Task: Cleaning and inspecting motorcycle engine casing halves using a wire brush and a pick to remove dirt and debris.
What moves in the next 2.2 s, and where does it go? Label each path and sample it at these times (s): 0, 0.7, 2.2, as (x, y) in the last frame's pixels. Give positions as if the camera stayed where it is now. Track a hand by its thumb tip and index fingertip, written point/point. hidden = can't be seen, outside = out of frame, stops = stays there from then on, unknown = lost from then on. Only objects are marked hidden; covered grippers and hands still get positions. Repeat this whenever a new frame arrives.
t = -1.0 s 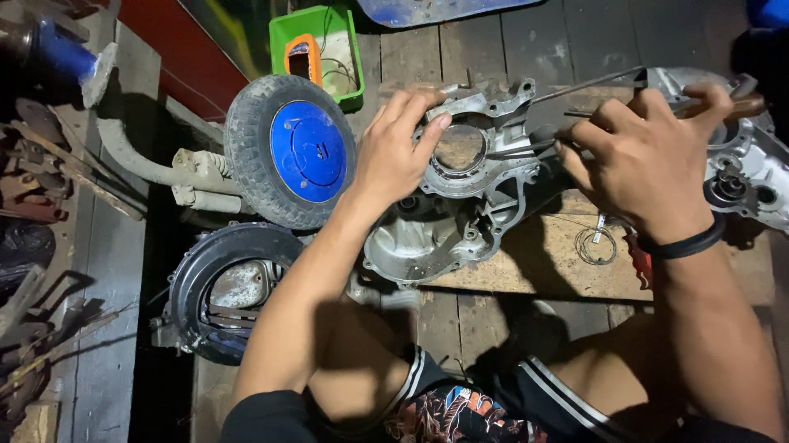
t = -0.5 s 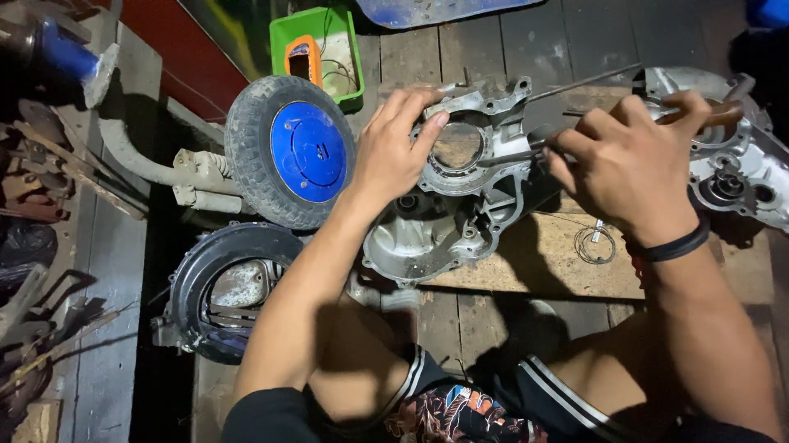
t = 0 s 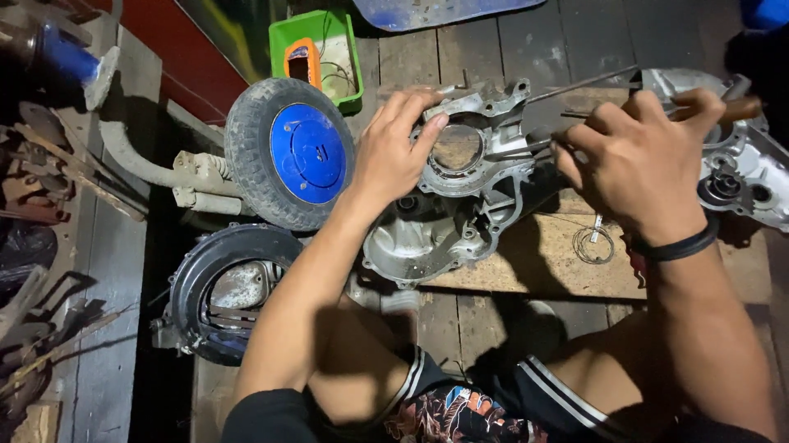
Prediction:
right hand: (559, 135)/(577, 129) (553, 149)/(570, 147) (574, 130)/(570, 129)

